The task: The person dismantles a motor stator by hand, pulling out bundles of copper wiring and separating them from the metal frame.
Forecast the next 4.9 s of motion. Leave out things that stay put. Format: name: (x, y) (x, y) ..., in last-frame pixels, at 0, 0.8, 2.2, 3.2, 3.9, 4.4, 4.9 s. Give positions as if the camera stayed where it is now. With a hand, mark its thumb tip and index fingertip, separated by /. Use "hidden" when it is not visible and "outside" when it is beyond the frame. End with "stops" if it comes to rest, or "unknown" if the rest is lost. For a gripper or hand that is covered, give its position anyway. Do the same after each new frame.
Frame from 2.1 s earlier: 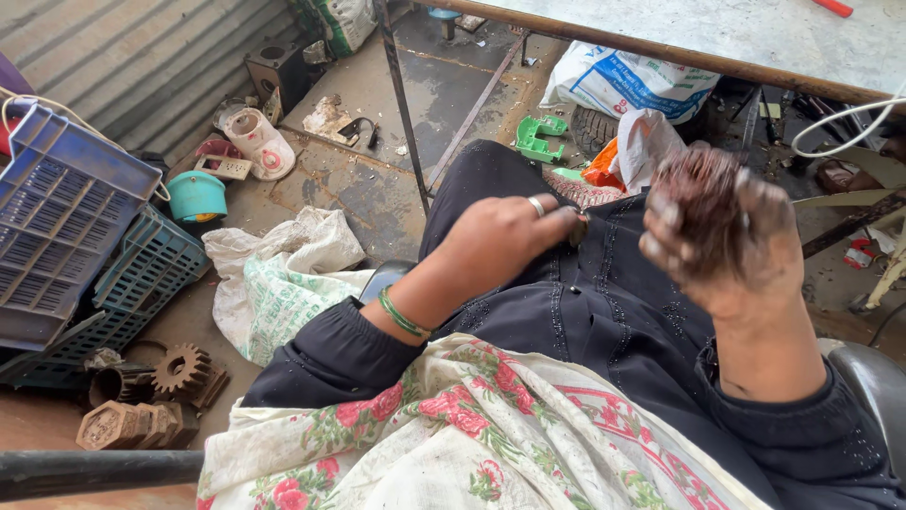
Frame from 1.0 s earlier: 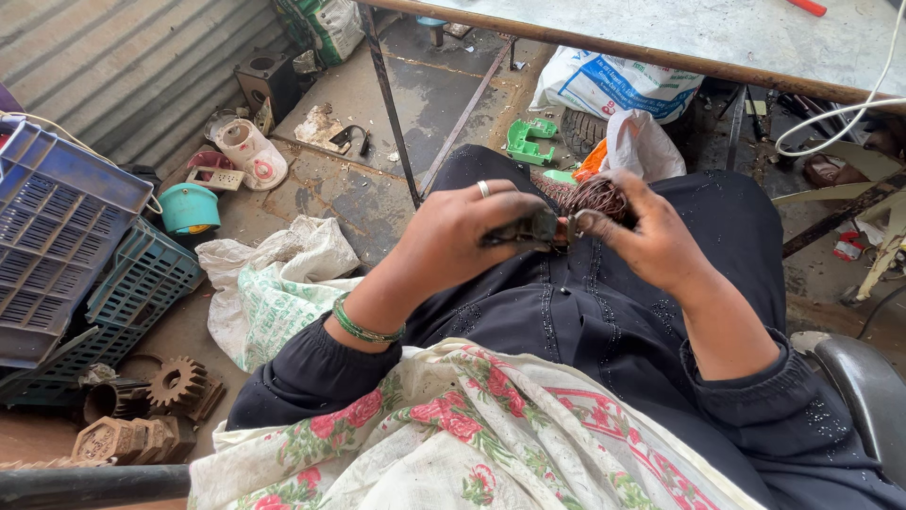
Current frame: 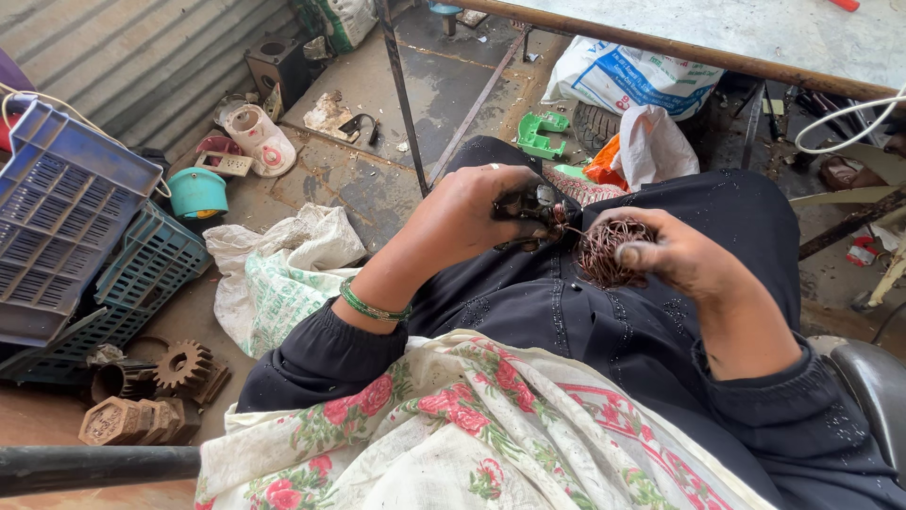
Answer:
metal motor stator: (532, 213) (547, 231) (542, 231) (549, 254) (552, 247) (555, 250) (546, 255)
ball of tangled copper wire: (614, 252) (624, 232) (535, 149) (554, 164) (557, 161) (558, 160) (577, 186)
left hand: (533, 234)/(536, 185) (559, 239)/(561, 207) (525, 168)/(545, 170) (525, 180)/(560, 189) (545, 190)/(552, 179) (561, 195)/(553, 169) (570, 217)/(566, 177)
right hand: (623, 255)/(591, 236) (650, 217)/(604, 210) (564, 253)/(562, 233) (595, 227)/(589, 207) (596, 232)/(570, 219) (578, 257)/(573, 222) (594, 256)/(635, 179)

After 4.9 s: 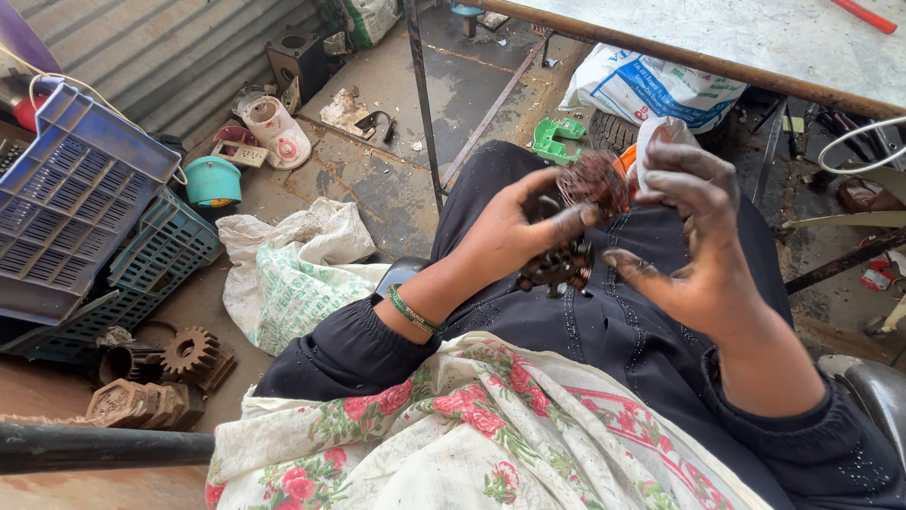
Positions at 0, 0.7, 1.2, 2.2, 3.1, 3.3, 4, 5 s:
metal motor stator: (558, 255) (582, 243) (571, 192) (617, 142) (598, 178) (629, 183) (425, 29) (607, 165)
ball of tangled copper wire: (592, 187) (640, 199) (667, 172) (884, 116) outside (820, 104) (674, 223) (740, 141)
left hand: (583, 218)/(580, 178) (593, 270)/(601, 190) (571, 189)/(573, 156) (609, 164)/(614, 112) (598, 198)/(606, 145) (623, 215)/(648, 154) (450, 38)/(418, 13) (619, 182)/(604, 138)
right hand: (608, 257)/(654, 181) (625, 222)/(635, 159) (655, 213)/(660, 122) (796, 172)/(801, 122) (834, 132)/(840, 80) (793, 134)/(790, 100) (649, 261)/(652, 204) (813, 116)/(759, 96)

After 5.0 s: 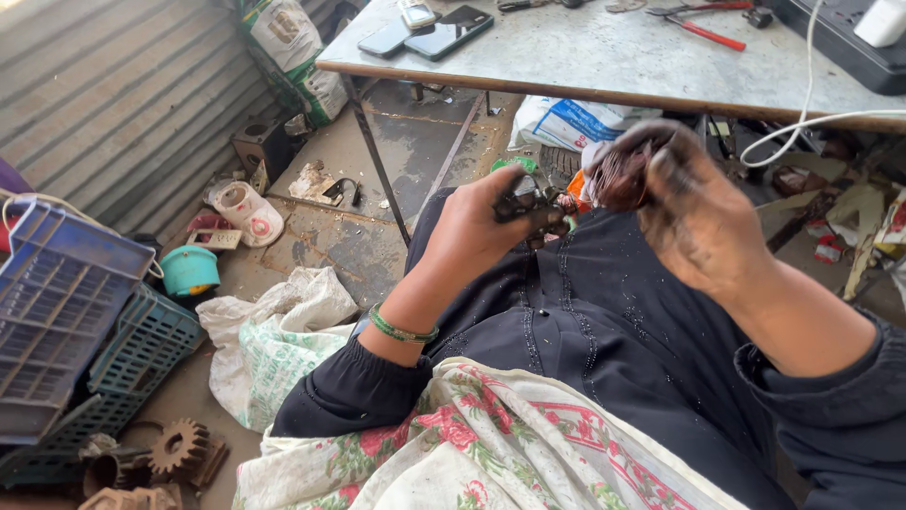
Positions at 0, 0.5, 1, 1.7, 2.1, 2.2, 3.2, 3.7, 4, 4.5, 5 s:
metal motor stator: (535, 207) (492, 174) (495, 173) (511, 190) (505, 191) (496, 185) (521, 226) (481, 182) (493, 188) (576, 253) (564, 262)
ball of tangled copper wire: (626, 177) (588, 237) (571, 276) (578, 221) (585, 186) (584, 207) (613, 197) (600, 244) (606, 212) (662, 145) (735, 111)
left hand: (547, 220)/(529, 184) (508, 186)/(484, 161) (506, 187)/(480, 162) (512, 206)/(498, 170) (517, 209)/(499, 172) (507, 202)/(488, 166) (516, 249)/(515, 210) (476, 206)/(467, 166) (485, 218)/(482, 177) (562, 281)/(568, 246) (550, 293)/(554, 249)
right hand: (671, 152)/(634, 140) (605, 246)/(567, 231) (569, 292)/(552, 276) (560, 244)/(563, 192) (573, 208)/(576, 165) (562, 225)/(570, 182) (647, 157)/(600, 148) (595, 293)/(559, 211) (591, 249)/(592, 188) (633, 172)/(683, 132) (678, 136)/(739, 61)

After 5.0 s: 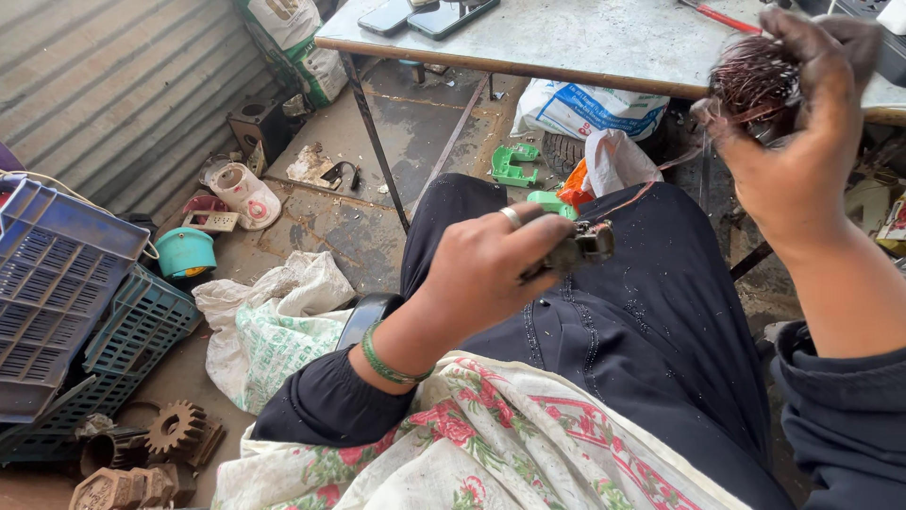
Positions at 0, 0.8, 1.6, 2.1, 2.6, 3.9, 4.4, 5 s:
metal motor stator: (575, 245) (441, 184) (453, 169) (490, 196) (539, 225) (469, 185) (440, 173) (543, 244)
ball of tangled copper wire: (757, 85) (767, 65) (576, 266) (604, 176) (633, 161) (655, 228) (633, 185) (667, 120)
left hand: (560, 277)/(565, 232) (462, 196)/(438, 176) (474, 178)/(444, 164) (495, 213)/(481, 180) (561, 246)/(538, 210) (453, 169)/(462, 161) (440, 164)/(439, 151) (544, 219)/(551, 211)
right hand: (695, 112)/(765, 30) (782, 65)/(776, 39) (577, 297)/(555, 256) (586, 202)/(598, 140) (626, 185)/(622, 144) (714, 215)/(666, 184) (633, 225)/(621, 140) (709, 133)/(722, 91)

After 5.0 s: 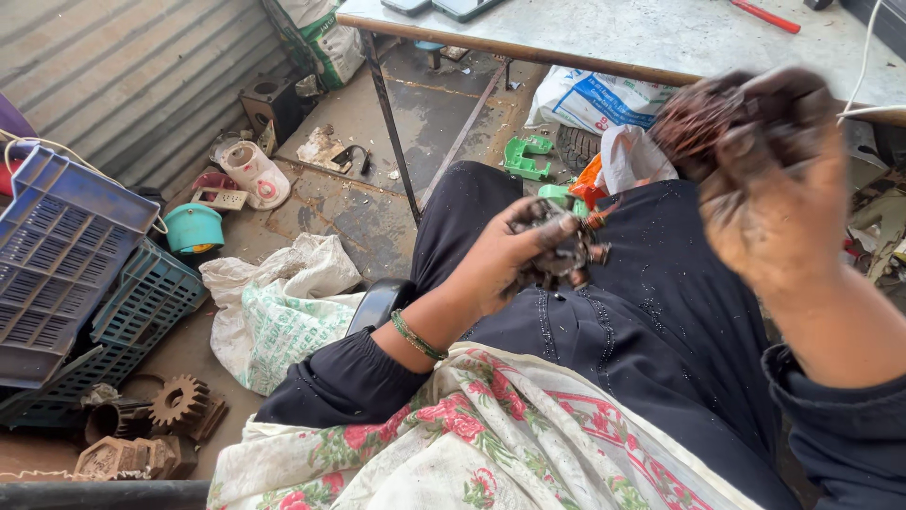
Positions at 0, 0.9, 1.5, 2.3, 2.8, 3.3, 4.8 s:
metal motor stator: (558, 246) (519, 204) (529, 211) (565, 225) (551, 232) (560, 250) (392, 137)
ball of tangled copper wire: (705, 125) (587, 237) (589, 237) (637, 222) (635, 222) (643, 190) (655, 201)
left hand: (562, 221)/(568, 213) (534, 218)/(514, 189) (535, 230)/(523, 195) (561, 281)/(553, 179) (548, 222)/(549, 189) (555, 263)/(560, 206) (395, 150)/(384, 99)
right hand: (750, 141)/(766, 97) (580, 264)/(570, 228) (588, 271)/(578, 200) (644, 264)/(622, 181) (658, 259)/(612, 199) (660, 213)/(626, 164) (662, 216)/(646, 170)

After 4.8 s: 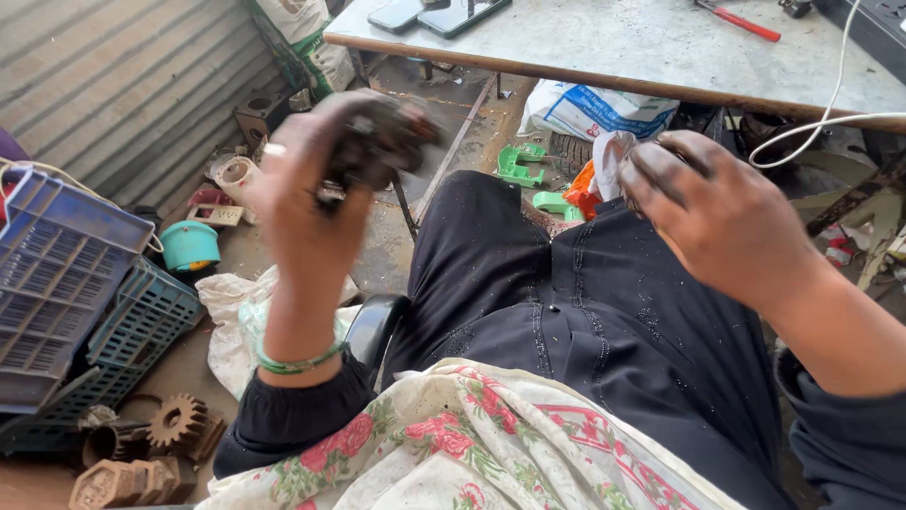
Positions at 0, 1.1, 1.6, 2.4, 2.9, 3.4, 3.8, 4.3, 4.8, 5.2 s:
metal motor stator: (371, 149) (258, 192) (376, 156) (364, 182) (333, 126) (267, 203) (252, 197) (311, 163) (339, 151) (438, 187)
ball of tangled copper wire: (644, 191) hidden (555, 60) (585, 121) (429, 203) (642, 181) (527, 129) (543, 93) (616, 71) (524, 152)
left hand: (376, 160)/(359, 112) (273, 181)/(259, 161) (384, 163)/(386, 118) (363, 187)/(373, 140) (429, 209)/(403, 148) (271, 223)/(244, 180) (264, 209)/(245, 163) (315, 186)/(293, 142) (339, 177)/(324, 111) (427, 212)/(433, 151)
right hand: (652, 206)/(633, 161) (536, 130)/(516, 93) (561, 81)/(530, 46) (596, 141)/(572, 93) (456, 236)/(421, 209) (462, 242)/(417, 216) (538, 159)/(497, 112) (558, 88)/(549, 78) (616, 92)/(603, 39) (523, 172)/(500, 137)

